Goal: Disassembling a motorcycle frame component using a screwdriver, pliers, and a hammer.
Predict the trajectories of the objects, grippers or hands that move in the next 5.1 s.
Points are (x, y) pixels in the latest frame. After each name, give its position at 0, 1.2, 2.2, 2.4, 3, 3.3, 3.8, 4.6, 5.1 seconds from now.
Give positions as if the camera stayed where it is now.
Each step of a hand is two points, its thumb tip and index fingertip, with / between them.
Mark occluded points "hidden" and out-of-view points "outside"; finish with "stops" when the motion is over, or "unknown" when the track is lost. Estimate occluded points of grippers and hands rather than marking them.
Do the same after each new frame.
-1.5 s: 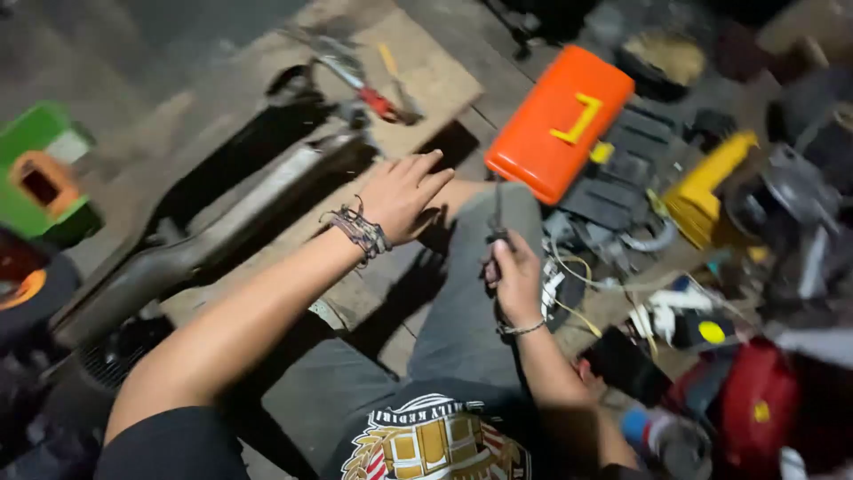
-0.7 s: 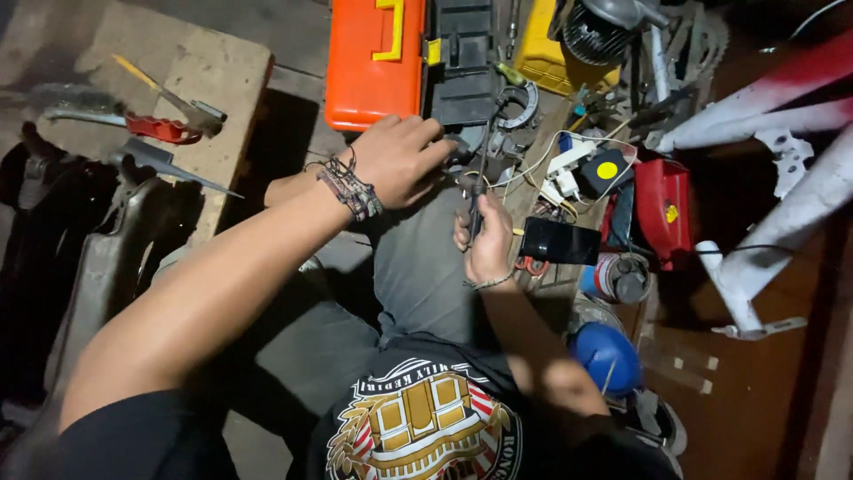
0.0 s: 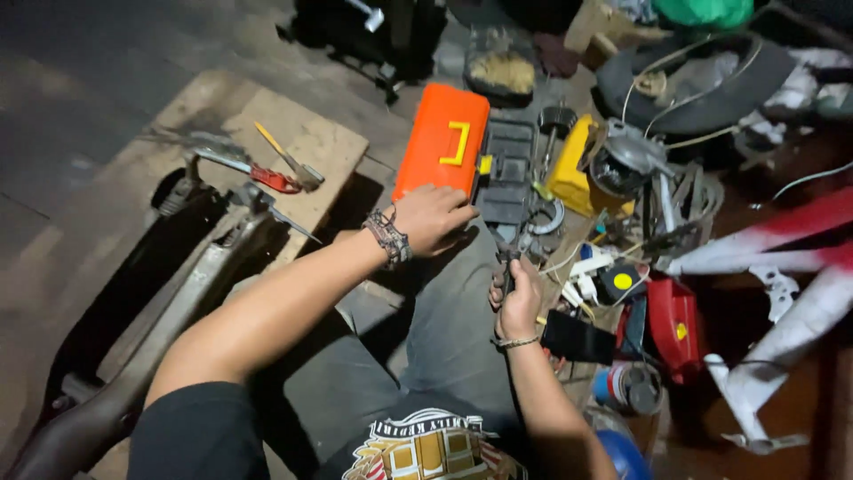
black-handled screwdriver: (507, 271) (372, 107) (548, 139) (567, 140) (551, 150) (546, 148) (542, 148) (503, 189) (505, 189)
left hand: (460, 237)/(468, 213) (348, 162)/(345, 134) (412, 175)/(416, 157) (406, 172)/(403, 156) (399, 182)/(402, 163) (401, 182)/(402, 165) (401, 177)/(403, 160) (366, 202)/(371, 185) (354, 217)/(356, 198)
right hand: (519, 259)/(505, 264) (377, 126)/(376, 107) (534, 136)/(549, 129) (553, 141)/(564, 135) (544, 147)/(549, 142) (540, 144)/(547, 138) (533, 149)/(550, 150) (506, 195)/(514, 195) (509, 198)/(514, 192)

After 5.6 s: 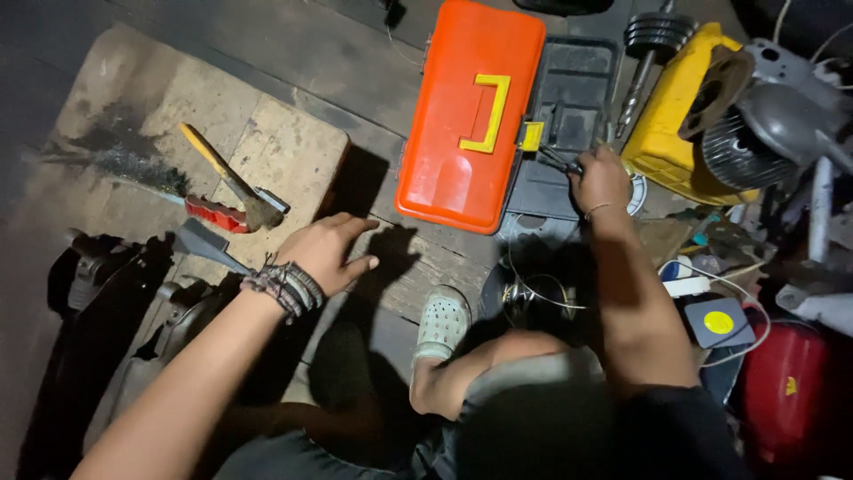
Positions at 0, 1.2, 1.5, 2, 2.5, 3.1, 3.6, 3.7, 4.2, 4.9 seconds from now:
black-handled screwdriver: (565, 164) (355, 126) (376, 110) (323, 148) (294, 158) (288, 166) (296, 162) (293, 159) (255, 188) (255, 188)
thin dark wire brush: hidden (301, 145) (267, 136) (187, 169) (191, 177) (189, 170) (167, 186) (171, 182) (161, 173) (191, 207)
left hand: (369, 263)/(371, 228) (337, 205)/(328, 189) (302, 193)/(303, 175) (223, 214)/(227, 198) (217, 221)/(214, 207) (220, 213)/(220, 199) (202, 231)/(199, 217) (209, 231)/(198, 215) (204, 220)/(190, 209) (175, 307)/(159, 294)
right hand: (572, 177)/(580, 167) (337, 169)/(347, 156) (367, 145)/(364, 132) (329, 170)/(338, 157) (329, 183)/(304, 149) (309, 181)/(286, 143) (344, 195)/(315, 171) (342, 202)/(304, 172) (241, 180)/(225, 156) (195, 240)/(193, 232)

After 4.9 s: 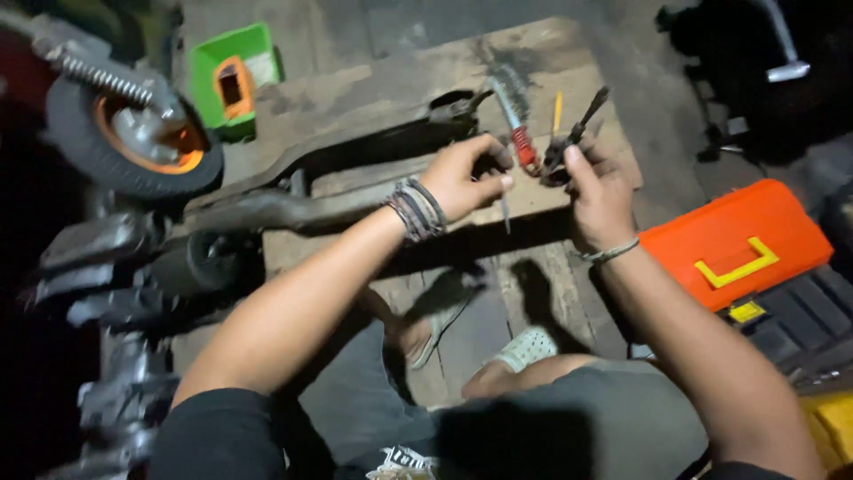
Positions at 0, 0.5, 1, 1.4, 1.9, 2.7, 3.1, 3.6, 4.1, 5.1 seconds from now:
thin dark wire brush: (577, 131) (516, 146) (536, 168) (497, 178) (470, 179) (447, 185) (462, 183) (455, 188) (468, 186) (456, 192)
left hand: (488, 169)/(486, 154) (456, 200)/(454, 186) (403, 161)/(402, 151) (388, 195)/(386, 170) (363, 187)/(366, 172) (355, 195)/(357, 176) (373, 204)/(374, 185) (376, 209)/(378, 190) (379, 207)/(383, 180) (394, 223)/(392, 188)
right hand: (557, 148)/(550, 143) (514, 168)/(513, 162) (531, 189)/(536, 179) (515, 193)/(519, 179) (492, 177)/(491, 180) (475, 180)/(456, 177) (490, 178)/(472, 176) (483, 183)/(462, 178) (511, 213)/(485, 182) (489, 213)/(471, 182)

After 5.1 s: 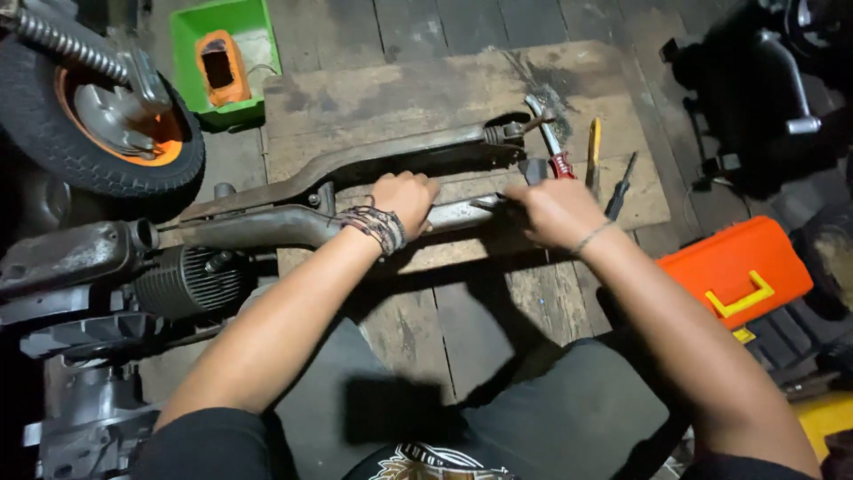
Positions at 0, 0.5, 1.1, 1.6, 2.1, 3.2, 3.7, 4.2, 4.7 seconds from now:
thin dark wire brush: (497, 203) (499, 200) (489, 205) (509, 199) (515, 193) (527, 193) (527, 193) (516, 201) (547, 186)
left hand: (426, 226)/(428, 189) (425, 222)/(425, 185) (429, 224)/(427, 191) (426, 218)/(424, 189) (430, 222)/(426, 189) (460, 217)/(460, 186) stops
right hand: (530, 229)/(513, 194) (526, 223)/(511, 193) (515, 229)/(510, 208) (535, 219)/(538, 197) (542, 206)/(540, 196) (548, 184)/(559, 179) (542, 202)/(558, 180) (531, 194)/(539, 186) (563, 170)/(573, 162)

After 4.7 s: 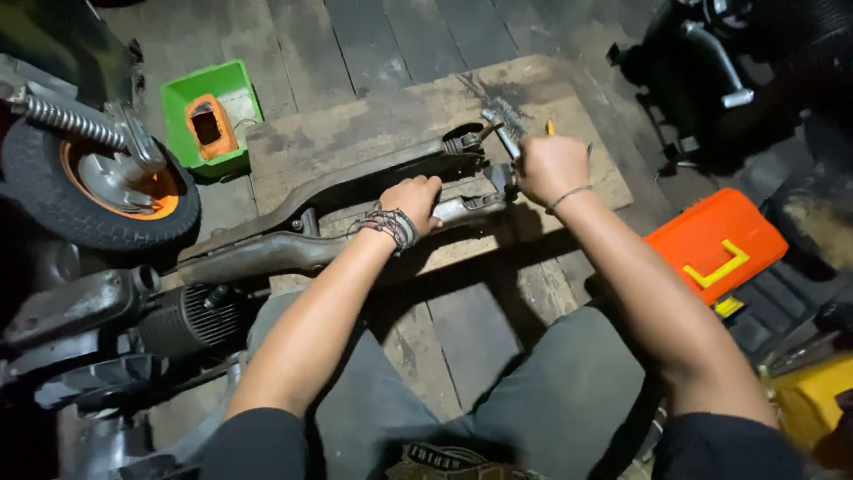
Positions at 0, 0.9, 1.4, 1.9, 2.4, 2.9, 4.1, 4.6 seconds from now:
thin dark wire brush: (512, 184) (504, 189) (478, 196) (504, 188) (507, 193) (505, 195) (484, 190) (489, 196)
right hand: (523, 168)/(532, 160) (511, 162)/(519, 161) (490, 186)/(498, 180) (511, 169)/(528, 165) (521, 164)/(528, 166) (517, 167)/(523, 171) (500, 180)/(510, 174) (496, 197)/(514, 186)

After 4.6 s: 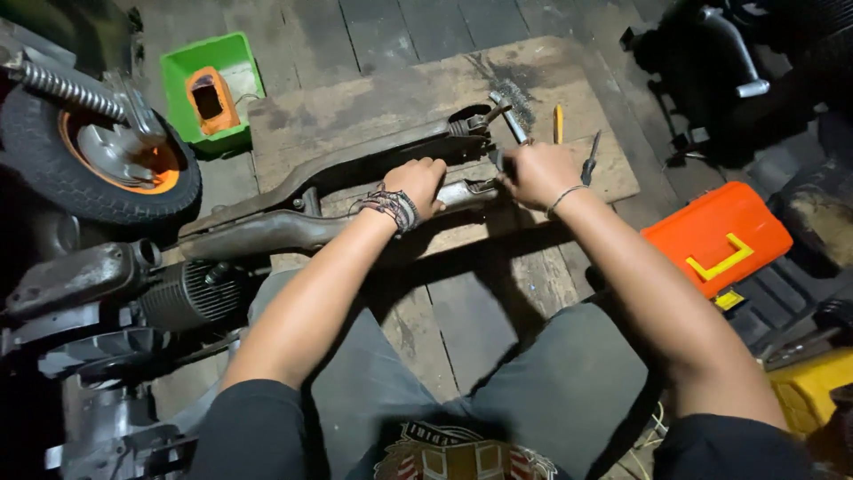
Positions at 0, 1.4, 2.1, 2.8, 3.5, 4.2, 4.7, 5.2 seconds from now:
thin dark wire brush: (496, 181) (482, 184) (508, 176) (504, 182) (478, 178) (488, 179) (480, 183) (495, 181)
right hand: (503, 182)/(522, 172) (497, 181)/(501, 169) (519, 146)/(519, 147) (520, 164)/(522, 160) (493, 169)/(501, 156) (506, 157)/(509, 162) (495, 175)/(499, 166) (514, 144)/(513, 138)

